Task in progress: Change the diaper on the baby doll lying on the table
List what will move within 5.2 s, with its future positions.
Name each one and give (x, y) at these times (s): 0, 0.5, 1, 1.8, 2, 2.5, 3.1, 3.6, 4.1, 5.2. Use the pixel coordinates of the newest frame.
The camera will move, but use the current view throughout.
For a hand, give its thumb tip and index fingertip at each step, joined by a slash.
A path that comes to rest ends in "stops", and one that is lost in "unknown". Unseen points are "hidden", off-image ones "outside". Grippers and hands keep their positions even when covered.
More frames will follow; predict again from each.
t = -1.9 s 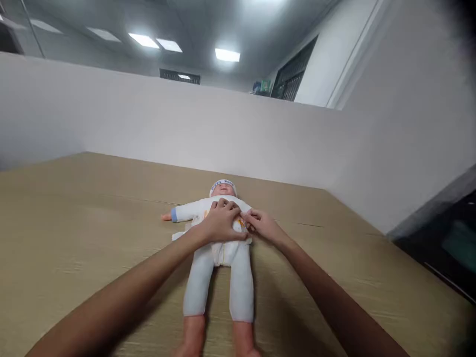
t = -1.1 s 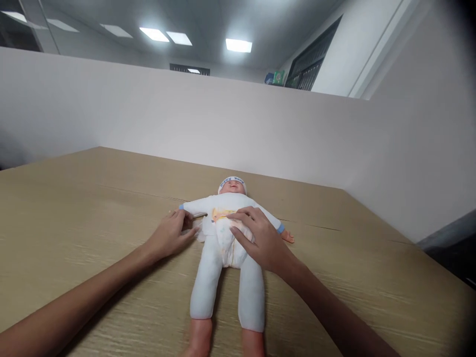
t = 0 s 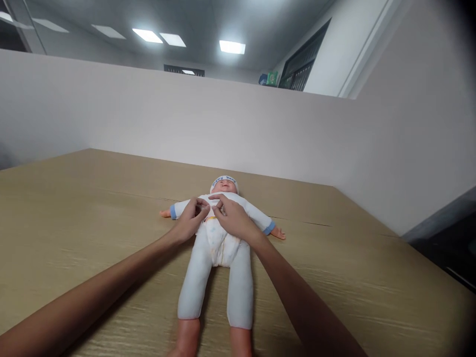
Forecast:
baby doll in white outfit: (221, 233) (221, 233) (223, 223) (221, 225) stops
white diaper with orange print: (221, 240) (220, 239) (221, 230) stops
left hand: (211, 204)/(208, 206) (206, 228)/(208, 230) (217, 255)/(206, 251) (213, 251)/(210, 251) (213, 251)/(211, 250) (212, 252)/(209, 251) (210, 248)/(206, 241) (210, 246)/(209, 247) (211, 247)/(206, 247) (205, 235)/(207, 240)
right hand: (216, 207)/(208, 201) (225, 234)/(215, 231) (228, 256)/(229, 258) (222, 266)/(221, 256) (220, 268)/(222, 256) (220, 267)/(221, 255) (230, 256)/(230, 248) (224, 262)/(223, 251) (225, 254)/(230, 246) (232, 245)/(233, 247)

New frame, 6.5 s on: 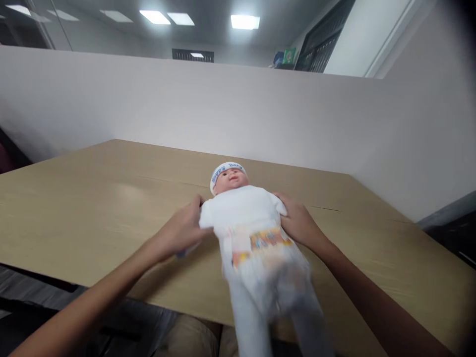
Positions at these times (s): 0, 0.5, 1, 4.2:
baby doll in white outfit: (257, 243) outside outside outside
white diaper with orange print: (266, 270) outside outside hidden
left hand: (216, 228)/(207, 214) outside outside outside
right hand: (274, 212)/(265, 199) outside outside outside

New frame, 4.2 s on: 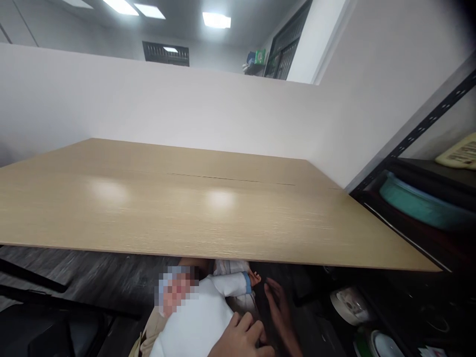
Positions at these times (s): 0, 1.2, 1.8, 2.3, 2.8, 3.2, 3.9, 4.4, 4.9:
baby doll in white outfit: (201, 322) (212, 326) (226, 278) (228, 260) (228, 230) (227, 196) (226, 179) stops
right hand: (268, 284)/(267, 281) (250, 274)/(240, 253) (256, 241)/(249, 228) (263, 246)/(262, 234) (256, 215)/(258, 214) (247, 187)/(250, 186) (252, 178)/(253, 173) (261, 178)/(262, 177) (262, 178)/(262, 179)

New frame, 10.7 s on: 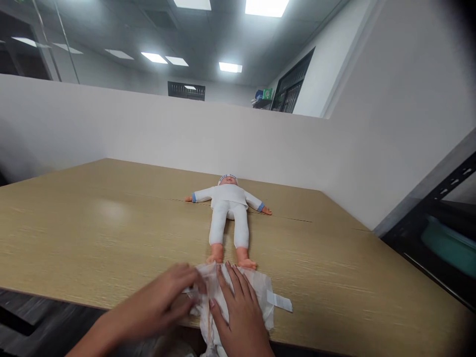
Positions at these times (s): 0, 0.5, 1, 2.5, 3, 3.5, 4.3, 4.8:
baby doll in white outfit: (229, 204) (229, 204) (228, 196) (226, 196) (226, 203) (226, 204) (224, 220) (224, 220)
white diaper with orange print: (231, 302) (229, 297) (227, 278) (223, 236) (222, 236) (222, 236) (225, 222) (226, 207)
left hand: (196, 314)/(204, 315) (221, 250)/(248, 244) (239, 221)/(252, 214) (238, 214)/(249, 204) (197, 238)/(215, 224) (195, 236)/(214, 230) (213, 212)/(212, 216) (220, 188)/(221, 193)
right hand: (216, 298)/(216, 266) (214, 303)/(218, 268) (214, 293)/(219, 256) (238, 217)/(243, 201) (248, 234)/(236, 234) (248, 232)/(236, 234) (244, 226)/(237, 229) (237, 193)/(236, 198)

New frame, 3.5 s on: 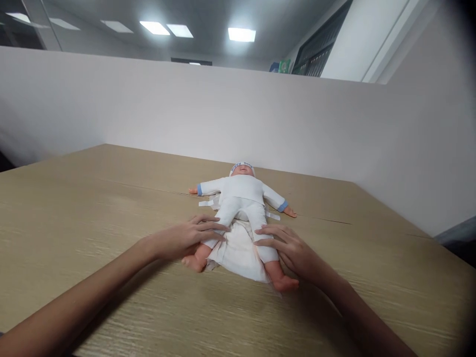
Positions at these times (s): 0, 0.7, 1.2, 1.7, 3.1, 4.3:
baby doll in white outfit: (242, 202) (239, 223) stops
white diaper with orange print: (239, 250) (243, 231) (241, 205) (240, 225) (241, 237) (239, 228)
left hand: (203, 248)/(229, 241) (227, 218)/(226, 222) (234, 181)/(234, 187) (229, 203)/(227, 206) (275, 236)/(270, 218) (207, 217)/(199, 217)
right hand: (274, 243)/(257, 245) (270, 237)/(259, 238) (256, 188)/(254, 193) (255, 207)/(251, 207) (285, 221)/(289, 235) (264, 217)/(255, 205)

